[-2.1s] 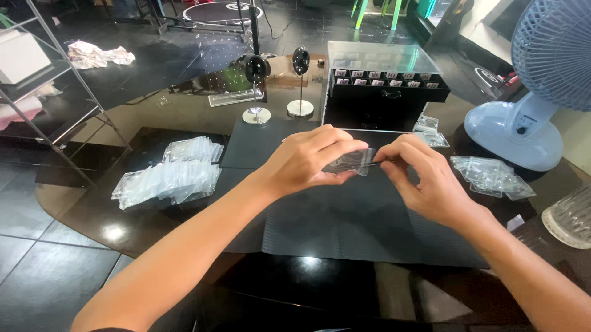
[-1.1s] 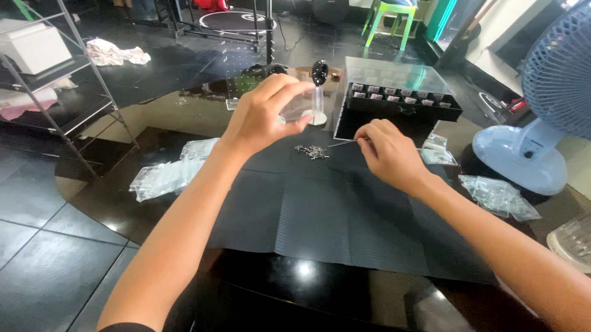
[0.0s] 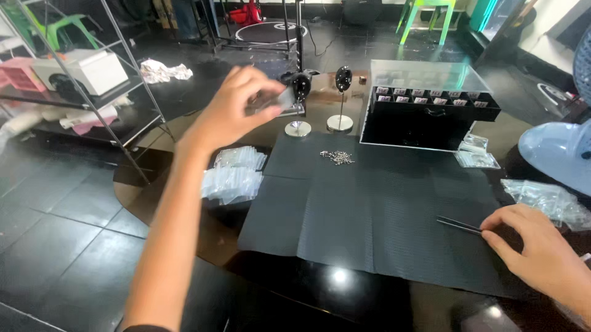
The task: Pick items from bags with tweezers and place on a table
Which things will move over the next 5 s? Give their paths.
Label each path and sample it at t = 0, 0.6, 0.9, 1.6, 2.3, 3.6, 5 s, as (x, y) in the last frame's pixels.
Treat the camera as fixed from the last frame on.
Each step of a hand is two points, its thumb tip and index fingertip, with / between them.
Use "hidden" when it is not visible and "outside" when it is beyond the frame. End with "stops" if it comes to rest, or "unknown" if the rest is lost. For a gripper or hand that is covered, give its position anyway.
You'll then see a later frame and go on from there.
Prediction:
small clear zip bag: hidden hidden hidden (541, 179) (382, 189) (385, 184) (387, 182)
left hand: (282, 111)/(285, 93) (238, 143)/(240, 143) (317, 149)/(324, 141) (362, 179)/(363, 177) (399, 180)/(398, 175) (388, 196)/(400, 170) (400, 190)/(408, 168)
right hand: (486, 234)/(485, 235) (522, 194)/(515, 190) (524, 191)/(532, 184) (560, 175)/(548, 178) (401, 179)/(397, 176) (397, 187)/(395, 187) (404, 181)/(402, 184)

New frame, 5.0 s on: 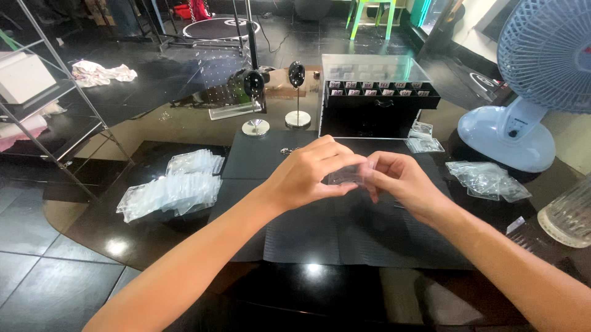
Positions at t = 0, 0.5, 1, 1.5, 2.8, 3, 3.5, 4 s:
metal tweezers: hidden (419, 208) (421, 177) (369, 151) (362, 169) (369, 160) (348, 141) (327, 143)
small clear zip bag: (345, 176) (344, 168) (342, 168) (332, 159) (343, 168) (339, 165) (283, 116) (281, 119)
left hand: (358, 184)/(363, 161) (352, 170)/(354, 157) (349, 172)/(352, 157) (340, 165)/(343, 143) (349, 177)/(354, 153) (346, 174)/(350, 148) (295, 126)/(290, 101) (293, 124)/(291, 101)
right hand: (361, 174)/(360, 177) (435, 214)/(433, 205) (436, 189)/(436, 187) (376, 154)/(374, 148) (371, 169)/(367, 165) (378, 162)/(375, 159) (359, 143)/(358, 139) (331, 144)/(330, 142)

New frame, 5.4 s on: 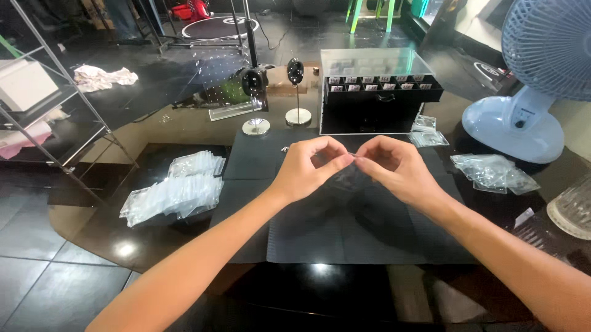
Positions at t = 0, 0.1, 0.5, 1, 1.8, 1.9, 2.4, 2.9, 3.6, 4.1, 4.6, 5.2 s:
small clear zip bag: (349, 172) (350, 173) (348, 169) (279, 129) hidden hidden hidden hidden hidden hidden hidden hidden
small clear zip bag: (429, 139) (429, 139) (429, 139) (429, 139) (429, 139) (429, 139) (432, 137) (439, 142) (359, 172) (349, 184) (346, 190) (350, 189)
left hand: (351, 158)/(347, 158) (351, 159)/(349, 161) (348, 153)/(346, 154) (285, 118)/(290, 118) (247, 133)/(251, 129) (284, 141)/(288, 138) (325, 175)/(326, 175) (329, 178)/(330, 179) (346, 155)/(349, 146) (354, 170)/(358, 163) (354, 175)/(351, 170) (362, 177)/(353, 174)
right hand: (356, 164)/(356, 158) (359, 164)/(357, 161) (362, 161)/(362, 161) (368, 160)/(365, 149) (430, 130)/(428, 130) (441, 134)/(444, 134) (427, 144)/(429, 141) (434, 148)/(433, 141) (376, 154)/(365, 152) (361, 171)/(357, 157) (357, 174)/(353, 173) (361, 172)/(359, 173)

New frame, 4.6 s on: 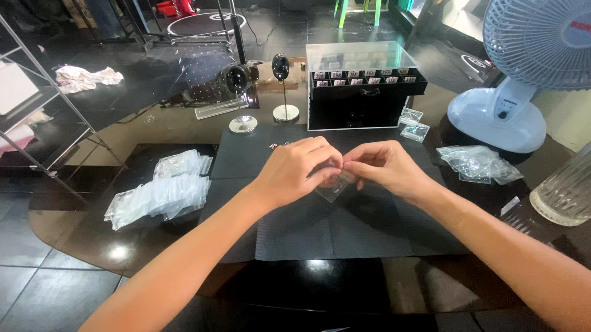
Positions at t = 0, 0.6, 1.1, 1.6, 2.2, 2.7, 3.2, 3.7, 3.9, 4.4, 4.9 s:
metal tweezers: hidden hidden hidden (402, 183) (368, 151) (367, 148) (356, 157) (368, 141) (356, 128) (305, 140) (395, 180)
small clear zip bag: (333, 184) (338, 184) (333, 160) (323, 155) (317, 150) (320, 156) (325, 159) (316, 155) (282, 127) (262, 119) (292, 138)
left hand: (340, 169)/(337, 164) (347, 171)/(339, 168) (345, 170)/(344, 144) (332, 159)/(332, 141) (330, 162)/(328, 135) (332, 168)/(333, 140) (335, 171)/(338, 144) (330, 169)/(329, 137) (302, 141)/(299, 110) (288, 129)/(282, 99) (316, 148)/(306, 117)
right hand: (344, 168)/(340, 167) (348, 166)/(346, 167) (347, 162)/(347, 159) (409, 187)/(415, 184) (380, 157)/(378, 153) (381, 148)/(376, 146) (369, 158)/(361, 153) (381, 141)/(376, 135) (371, 130)/(367, 124) (318, 140)/(317, 138) (412, 182)/(409, 180)

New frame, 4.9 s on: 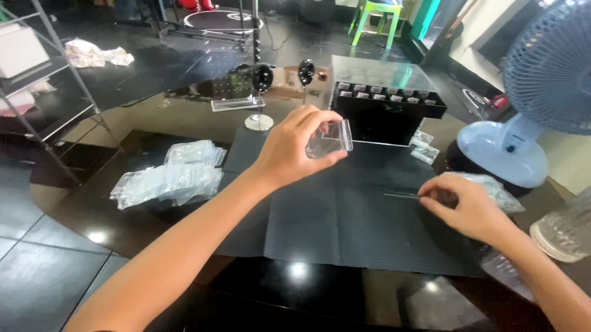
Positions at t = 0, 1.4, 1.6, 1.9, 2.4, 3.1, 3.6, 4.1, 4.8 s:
metal tweezers: (412, 196) (459, 200) stops
small clear zip bag: (330, 139) (355, 174) (354, 175) (353, 176) (355, 175) (288, 113) (203, 146) hidden hidden
small clear zip bag: (425, 154) (425, 154) (425, 154) (425, 154) (425, 154) (425, 154) (427, 153) (429, 152) (398, 178)
left hand: (344, 153)/(339, 122) (355, 165)/(354, 166) (356, 168)/(353, 167) (355, 160)/(355, 162) (354, 161)/(355, 160) (288, 96)/(297, 95) (202, 142)/(202, 137) (324, 150)/(329, 137) (364, 162)/(368, 150)
right hand: (424, 200)/(421, 199) (361, 168)/(358, 166) (359, 168)/(356, 168) (360, 164)/(358, 162) (363, 163)/(361, 164) (379, 158)/(373, 150) (401, 151)/(396, 143) (430, 160)/(430, 158) (403, 148)/(394, 156)

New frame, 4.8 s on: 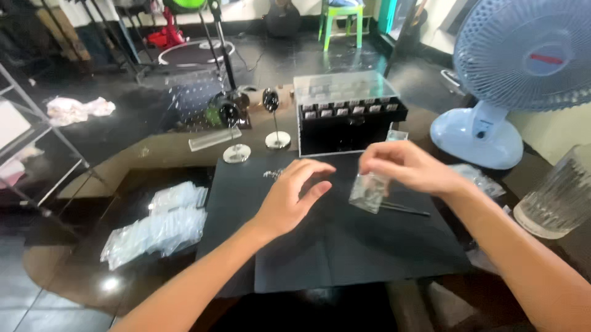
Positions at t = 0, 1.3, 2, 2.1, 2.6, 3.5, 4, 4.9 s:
metal tweezers: (401, 208) (401, 208) (401, 208) (401, 208) (401, 208) (350, 195) (334, 202) (331, 207)
small clear zip bag: (368, 191) (325, 211) (320, 195) (323, 193) (315, 189) (311, 189) (316, 198) (315, 197)
left hand: (330, 185)/(334, 171) (333, 202)/(323, 199) (335, 213)/(330, 177) (329, 204)/(330, 175) (323, 199)/(325, 177) (320, 198)/(319, 177) (327, 204)/(327, 179) (325, 204)/(327, 179)
right hand: (366, 163)/(360, 172) (330, 200)/(330, 205) (332, 193)/(332, 194) (333, 190)/(332, 194) (388, 212)/(397, 205) (366, 190)/(363, 183) (351, 193)/(343, 183) (349, 193)/(342, 187)

